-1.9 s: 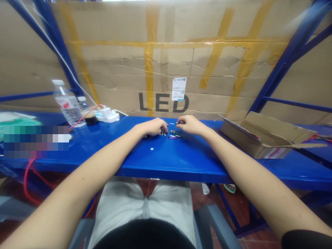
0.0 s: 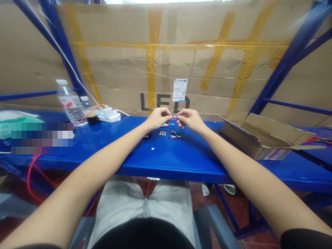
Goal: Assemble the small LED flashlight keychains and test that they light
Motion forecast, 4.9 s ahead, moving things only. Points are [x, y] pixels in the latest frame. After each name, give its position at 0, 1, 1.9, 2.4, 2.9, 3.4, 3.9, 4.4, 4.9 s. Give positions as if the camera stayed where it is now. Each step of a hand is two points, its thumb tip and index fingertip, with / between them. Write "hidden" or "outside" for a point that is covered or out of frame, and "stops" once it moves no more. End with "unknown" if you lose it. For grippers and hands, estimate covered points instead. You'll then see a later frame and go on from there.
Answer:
purple mini flashlight: [174, 118] [174, 120] [176, 128] [173, 132] hidden hidden hidden hidden hidden
purple mini flashlight: [165, 126] hidden hidden hidden [161, 125] [163, 123] [174, 119] stops
left hand: [172, 117]/[171, 118] [174, 117]/[174, 118] [170, 127]/[171, 127] [169, 129]/[171, 130] [156, 125]/[159, 125] [160, 125]/[161, 123] [171, 120]/[171, 120] [172, 121]/[170, 124] [174, 120]/[170, 122]
right hand: [173, 116]/[177, 117] [173, 122]/[177, 118] [179, 127]/[179, 128] [177, 132]/[177, 134] [177, 128]/[178, 130] [176, 122]/[176, 122] [171, 122]/[174, 124] [175, 122]/[176, 125] [175, 119]/[172, 122]

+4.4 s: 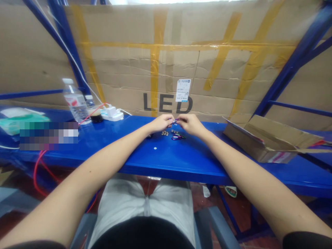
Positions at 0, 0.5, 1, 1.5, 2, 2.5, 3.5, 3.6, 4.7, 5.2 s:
left hand: [174, 121]/[173, 124] [177, 120]/[172, 122] [174, 120]/[173, 124] [172, 119]/[174, 121] [165, 128]/[168, 131] [163, 126]/[167, 129] [147, 129]/[147, 129] [147, 129]/[147, 129] [175, 116]/[173, 114] [178, 117]/[173, 117]
right hand: [177, 122]/[178, 125] [177, 120]/[175, 122] [178, 120]/[175, 123] [180, 118]/[179, 121] [181, 118]/[181, 121] [180, 119]/[181, 122] [178, 121]/[180, 124] [178, 121]/[179, 125] [176, 114]/[180, 114] [178, 115]/[180, 115]

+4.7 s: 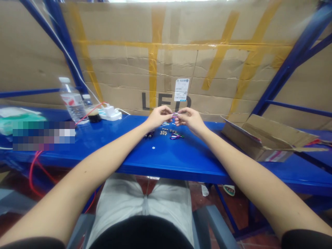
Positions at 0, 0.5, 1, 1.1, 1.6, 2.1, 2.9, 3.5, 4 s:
purple mini flashlight: [175, 117] [176, 116] [175, 120] [175, 120] [179, 120] [176, 125] [175, 135] stops
left hand: [174, 116]/[172, 114] [176, 117]/[171, 116] [175, 120]/[174, 118] [174, 119]/[173, 118] [164, 118]/[165, 117] [171, 125]/[172, 125] [161, 127]/[169, 128] [159, 128]/[168, 131] unknown
right hand: [174, 113]/[178, 113] [176, 115]/[179, 115] [177, 119]/[176, 121] [177, 120]/[175, 121] [180, 119]/[178, 120] [180, 126]/[179, 125] [177, 133]/[179, 133] [178, 128]/[181, 132] [179, 125]/[181, 128]

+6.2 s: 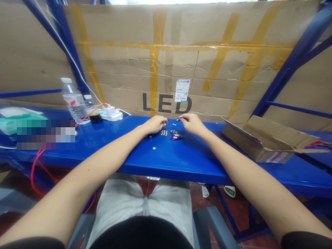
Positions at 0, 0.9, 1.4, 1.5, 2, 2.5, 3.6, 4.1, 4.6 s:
left hand: [166, 123]/[167, 125] [161, 126]/[163, 130] [148, 122]/[149, 122] [144, 126]/[144, 126] [150, 123]/[150, 123] [175, 120]/[173, 118] [179, 119]/[175, 119] [171, 121]/[173, 122] [173, 126]/[172, 127]
right hand: [180, 118]/[179, 124] [181, 120]/[179, 124] [180, 119]/[179, 124] [180, 119]/[178, 124] [175, 122]/[177, 123] [173, 120]/[174, 119] [176, 120]/[173, 122] [183, 119]/[180, 123] [183, 128]/[176, 127]

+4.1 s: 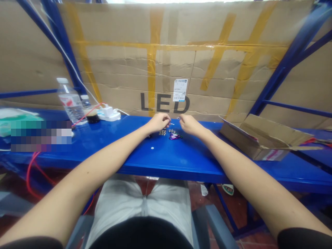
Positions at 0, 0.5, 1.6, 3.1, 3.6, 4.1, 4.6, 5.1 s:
silver mini flashlight: [179, 118] [175, 125] [176, 134] [175, 136] [175, 136] hidden hidden hidden
green mini flashlight: [156, 122] [156, 122] [156, 122] [156, 122] [158, 123] [170, 117] [174, 118] [176, 121]
left hand: [169, 121]/[171, 122] [171, 126]/[170, 127] [164, 128]/[167, 129] [161, 121]/[165, 122] [156, 124]/[156, 125] [169, 119]/[170, 118] [170, 118]/[174, 118] [165, 116]/[168, 116]
right hand: [181, 119]/[178, 122] [181, 127]/[174, 127] [178, 133]/[176, 134] [178, 131]/[178, 134] [178, 128]/[178, 131] [172, 120]/[171, 117] [175, 118]/[178, 119] [175, 120]/[178, 120]

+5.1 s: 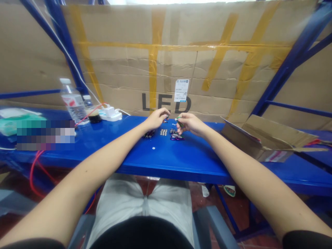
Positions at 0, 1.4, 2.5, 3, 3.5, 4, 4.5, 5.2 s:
green mini flashlight: [178, 121] [180, 123] [178, 124] [175, 120] [176, 121] [176, 124] [179, 127] [178, 132]
left hand: [166, 116]/[170, 116] [161, 124]/[164, 126] [166, 127]/[166, 125] [173, 120]/[170, 119] [174, 120]/[171, 120] [175, 120]/[173, 119] [172, 121]/[171, 123] [178, 128]/[178, 129]
right hand: [176, 120]/[179, 120] [178, 124]/[178, 126] [174, 125]/[177, 126] [174, 118]/[178, 116] [175, 120]/[177, 119] [174, 125]/[177, 125] [181, 127]/[181, 126] [181, 132]/[182, 133]

